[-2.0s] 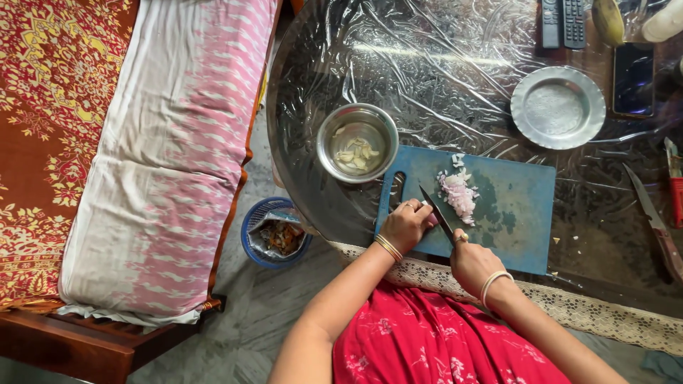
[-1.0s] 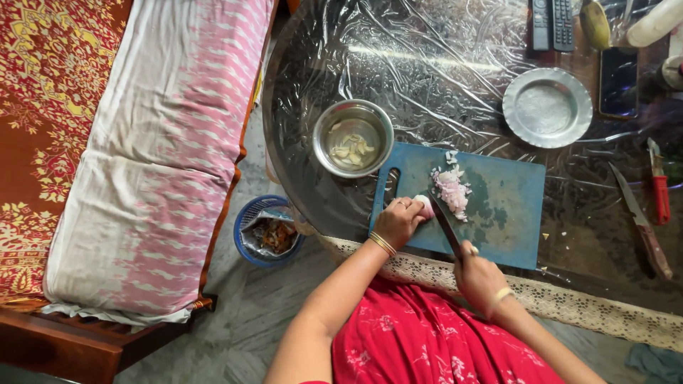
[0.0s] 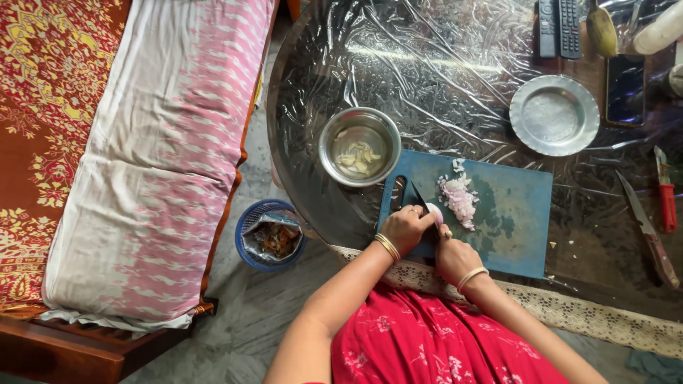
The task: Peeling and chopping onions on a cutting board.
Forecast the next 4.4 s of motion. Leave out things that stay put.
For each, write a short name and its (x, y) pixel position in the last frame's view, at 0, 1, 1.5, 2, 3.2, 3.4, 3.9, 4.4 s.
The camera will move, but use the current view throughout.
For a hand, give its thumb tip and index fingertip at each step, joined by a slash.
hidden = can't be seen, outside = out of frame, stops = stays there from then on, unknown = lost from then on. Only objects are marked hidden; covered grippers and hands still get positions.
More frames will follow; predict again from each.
dark-bladed kitchen knife with brown handle: (434, 223) (447, 234) (437, 226) (441, 245) (441, 213) (436, 204) (438, 203) (438, 195)
peeled red onion half: (432, 214) (437, 215) (437, 216) (433, 212) (416, 201) (417, 201) (420, 200) (421, 197)
left hand: (424, 222)/(433, 218) (431, 221)/(429, 216) (430, 224)/(430, 217) (424, 221)/(434, 214) (415, 211)/(413, 196) (412, 209)/(412, 197) (416, 206)/(414, 199) (417, 201)/(414, 198)
right hand: (443, 244)/(444, 230) (457, 253)/(459, 247) (448, 244)/(448, 237) (456, 265)/(456, 260) (449, 223)/(451, 219) (441, 212)/(444, 210) (442, 214)/(447, 208) (440, 204)/(443, 200)

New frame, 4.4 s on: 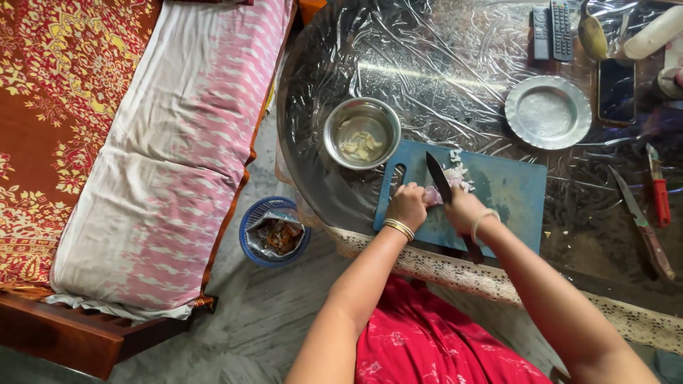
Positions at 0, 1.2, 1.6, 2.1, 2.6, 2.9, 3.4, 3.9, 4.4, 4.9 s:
dark-bladed kitchen knife with brown handle: (446, 195) (448, 229) (447, 225) (446, 223) (448, 217) (445, 199) (447, 202) (451, 207) (452, 217) (452, 220)
left hand: (426, 200)/(423, 198) (430, 200)/(428, 190) (428, 198)/(428, 191) (429, 197)/(429, 191) (430, 195)/(431, 189) (430, 196)/(431, 192) (432, 196)/(434, 189) stops
right hand: (449, 204)/(451, 200) (450, 236)/(454, 228) (449, 232)/(453, 219) (448, 231)/(452, 224) (450, 224)/(454, 212) (450, 211)/(453, 205) (450, 214)/(454, 206) (456, 217)/(459, 209) (455, 228)/(458, 221) (455, 227)/(460, 219)

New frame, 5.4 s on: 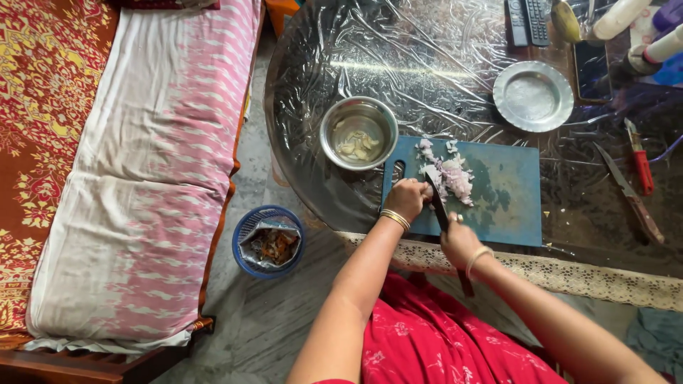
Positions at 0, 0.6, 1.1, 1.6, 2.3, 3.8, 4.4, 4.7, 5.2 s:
dark-bladed kitchen knife with brown handle: (443, 221) (442, 202) (441, 208) (442, 213) (436, 198) (447, 210) (443, 211) (438, 204) (437, 194)
right hand: (446, 228)/(450, 220) (446, 216)/(451, 208) (446, 219)/(451, 210) (447, 222)/(452, 214) (438, 210)/(444, 206) (449, 221)/(455, 216) (444, 220)/(450, 214) (444, 219)/(447, 211) (441, 202)/(445, 198)

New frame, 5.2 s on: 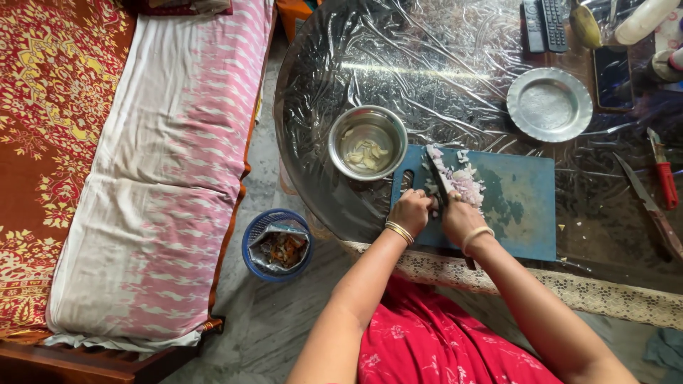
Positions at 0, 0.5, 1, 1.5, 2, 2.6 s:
right hand: (448, 206)/(452, 202) (450, 222)/(451, 211) (448, 209)/(451, 204) (452, 221)/(453, 219) (450, 218)/(450, 217) (449, 212)/(452, 206)

